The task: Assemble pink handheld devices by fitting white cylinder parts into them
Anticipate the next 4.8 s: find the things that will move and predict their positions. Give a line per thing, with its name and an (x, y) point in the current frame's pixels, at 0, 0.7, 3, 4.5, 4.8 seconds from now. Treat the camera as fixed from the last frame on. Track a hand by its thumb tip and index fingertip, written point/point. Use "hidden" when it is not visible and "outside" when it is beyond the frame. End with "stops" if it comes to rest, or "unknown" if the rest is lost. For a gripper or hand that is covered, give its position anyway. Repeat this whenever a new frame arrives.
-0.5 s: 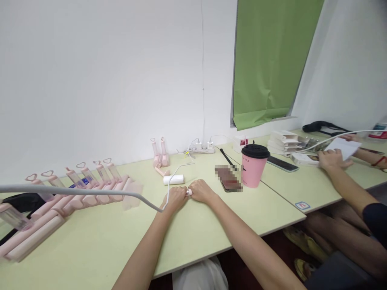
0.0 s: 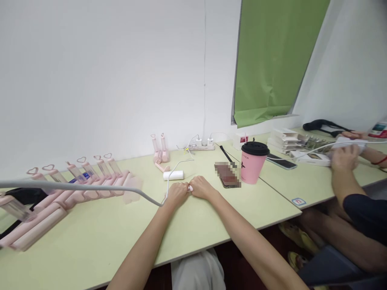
white cylinder roll: (174, 175) (174, 175) (192, 173) (187, 173) (188, 173)
pink roller housing: (160, 168) (160, 168) (191, 192) (178, 176) (180, 177)
clear pink handle with heart loop: (190, 188) (188, 186) (210, 168) stops
left hand: (188, 189)/(185, 190) (187, 187)/(186, 187) (185, 183)/(184, 176) (180, 178)/(179, 169) (184, 180)/(177, 166)
right hand: (193, 189)/(192, 189) (191, 186)/(191, 188) (188, 174)/(194, 169) (189, 172)/(188, 169) (191, 168)/(190, 167)

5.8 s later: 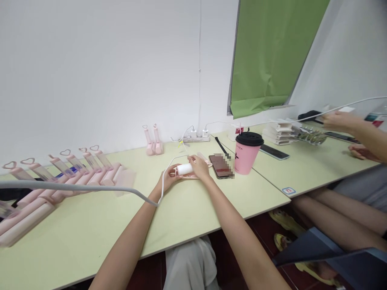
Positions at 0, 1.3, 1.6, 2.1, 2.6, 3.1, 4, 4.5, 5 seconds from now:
white cylinder roll: (184, 169) (175, 168) (175, 167) (181, 166) (183, 168) (182, 170) (162, 167) (150, 169) hidden
pink roller housing: (186, 176) (179, 175) (178, 177) (183, 182) (185, 185) (185, 186) (169, 167) (155, 165) hidden
clear pink handle with heart loop: (204, 159) (204, 159) (204, 159) (204, 159) (204, 159) (204, 159) (204, 159) (195, 159) (172, 173)
left hand: (183, 176)/(181, 165) (182, 174)/(178, 160) (184, 170)/(178, 160) (187, 174)/(181, 161) (190, 175)/(183, 166) (189, 175)/(178, 163) (168, 161)/(161, 158) (150, 162)/(154, 162) unknown
right hand: (190, 157)/(189, 161) (177, 166)/(181, 157) (180, 163)/(176, 159) (186, 160)/(181, 163) (185, 161)/(186, 169) (184, 161)/(184, 170) (192, 163)/(193, 159) (193, 165)/(193, 158) (179, 172)/(177, 168)

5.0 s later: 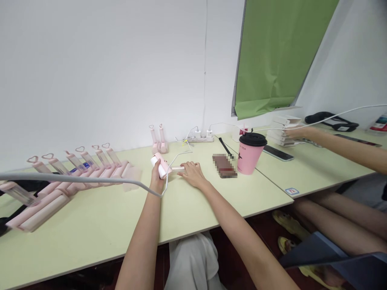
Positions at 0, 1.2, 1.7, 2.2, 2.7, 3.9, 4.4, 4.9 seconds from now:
white cylinder roll: hidden (167, 166) (173, 171) (173, 171) (170, 174) (173, 172) (166, 172) hidden
pink roller housing: hidden (173, 167) (179, 173) (179, 173) (177, 176) (178, 173) (171, 171) (150, 164)
clear pink handle with heart loop: (178, 169) (182, 167) (186, 172) (186, 173) (185, 176) (186, 174) (177, 171) (147, 148)
translucent pink roller cover: (132, 178) (132, 178) (132, 178) (132, 178) (134, 170) (168, 174) (165, 175) (145, 166)
right hand: (184, 169)/(181, 166) (184, 169)/(186, 165) (187, 173)/(189, 170) (188, 174)/(190, 173) (183, 177)/(186, 173) (182, 175)/(186, 171) (177, 172)/(177, 161) (179, 175)/(174, 166)

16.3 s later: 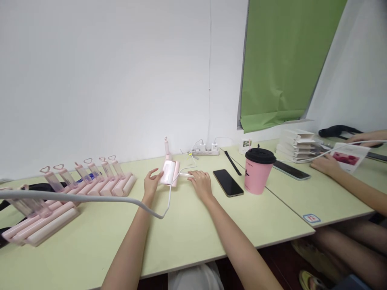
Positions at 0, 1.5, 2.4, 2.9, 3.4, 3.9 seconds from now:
second white cylinder roll: (167, 172) (167, 186) (155, 182) stops
second pink roller housing: (175, 173) (173, 187) (169, 189) hidden hidden hidden
second clear pink handle with heart loop: (185, 175) (183, 186) (181, 188) (186, 187) (168, 170) (181, 187)
left hand: (162, 173)/(157, 170) (175, 179)/(173, 180) (176, 182)/(173, 170) (181, 188)/(181, 189) (170, 178)/(170, 184) (169, 179)/(171, 178)
right hand: (190, 178)/(188, 173) (188, 187)/(189, 189) (190, 183)/(185, 183) (189, 186)/(189, 185) (191, 176)/(192, 183) (196, 172)/(192, 172)

